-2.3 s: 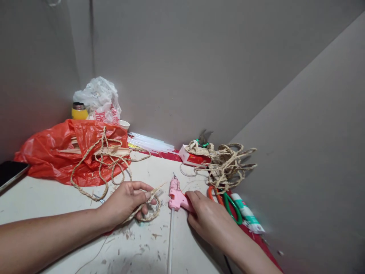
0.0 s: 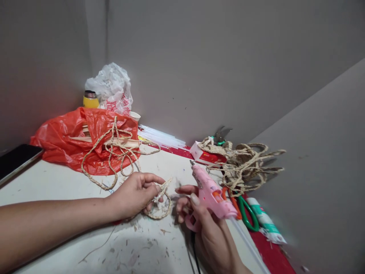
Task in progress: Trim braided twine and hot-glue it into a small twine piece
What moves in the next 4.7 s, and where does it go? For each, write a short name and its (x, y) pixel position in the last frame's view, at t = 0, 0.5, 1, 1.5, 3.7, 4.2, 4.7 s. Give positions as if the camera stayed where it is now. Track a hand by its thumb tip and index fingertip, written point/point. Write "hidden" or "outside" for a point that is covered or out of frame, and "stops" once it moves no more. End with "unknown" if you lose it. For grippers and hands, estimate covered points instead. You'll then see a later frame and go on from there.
pink hot glue gun: (209, 196) (194, 218) (195, 214) (192, 212) (192, 207) stops
left hand: (208, 186)/(209, 182) (203, 183)/(206, 181) (202, 179)/(206, 174) (202, 180)/(204, 178) (203, 182)/(205, 178) (202, 183)/(206, 172) (201, 182)/(206, 174)
right hand: (234, 192)/(225, 189) (217, 211)/(212, 197) (218, 206)/(214, 190) (216, 204)/(213, 184) stops

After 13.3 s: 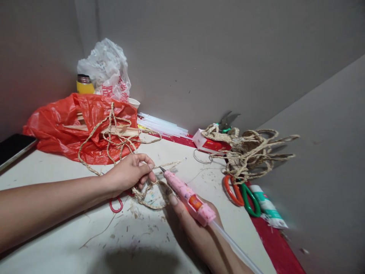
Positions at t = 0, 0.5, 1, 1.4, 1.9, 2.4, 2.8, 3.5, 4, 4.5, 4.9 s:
pink hot glue gun: hidden hidden (204, 181) (187, 178) stops
small looped braided twine piece: (152, 190) (152, 191) (146, 191) (143, 189) (153, 192) (159, 189) (166, 189) (166, 190) (167, 193) (168, 194) (171, 193)
left hand: (200, 163)/(196, 168) (199, 164)/(196, 168) (194, 153)/(191, 158) (199, 153)/(193, 158) (212, 169)/(205, 177) (215, 172)/(207, 181) (219, 184)/(216, 185) (217, 184)/(215, 188) (215, 187)/(217, 193) (214, 189)/(216, 192) (220, 188)/(212, 195)

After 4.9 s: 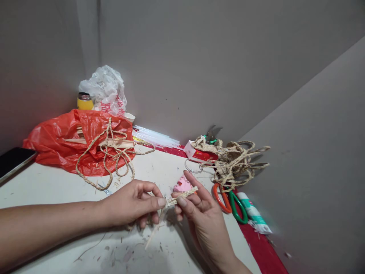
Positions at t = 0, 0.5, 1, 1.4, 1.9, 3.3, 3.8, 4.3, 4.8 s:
small looped braided twine piece: (168, 203) (160, 206) (163, 204) (164, 207) (166, 206) (162, 208) (156, 199) (157, 197) (158, 204)
left hand: (211, 197)/(205, 204) (203, 180)/(192, 186) (208, 207)/(206, 170) (209, 211)/(211, 174) (213, 210)/(210, 179) (205, 207)/(213, 180) (199, 193)/(205, 170) (196, 194)/(204, 171) (197, 202)/(212, 183)
right hand: (222, 193)/(228, 170) (223, 195)/(231, 171) (220, 196)/(230, 171) (216, 201)/(226, 174) (214, 201)/(220, 175) (210, 204)/(209, 207) (226, 190)/(215, 190) (234, 187)/(236, 210) (213, 210)/(209, 196)

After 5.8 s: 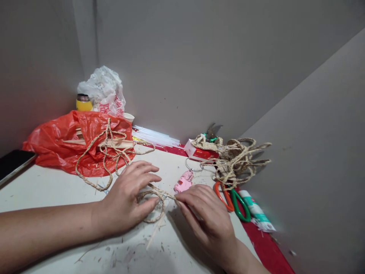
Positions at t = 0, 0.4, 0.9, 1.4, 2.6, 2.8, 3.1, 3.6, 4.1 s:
small looped braided twine piece: (158, 196) (158, 198) (160, 202) (161, 200) (152, 197) (159, 201) (163, 218) stops
left hand: (198, 193)/(205, 180) (197, 192)/(201, 191) (198, 194)/(203, 195) (197, 194)/(210, 177) (204, 183)/(200, 186) (210, 195)/(204, 195) (218, 211)/(211, 209) stops
right hand: (225, 202)/(218, 199) (223, 203)/(217, 200) (218, 204)/(213, 190) (217, 205)/(211, 200) (228, 191)/(223, 191) (230, 192)/(225, 192) (226, 196)/(223, 200) (219, 196)/(220, 204) (220, 195)/(219, 200)

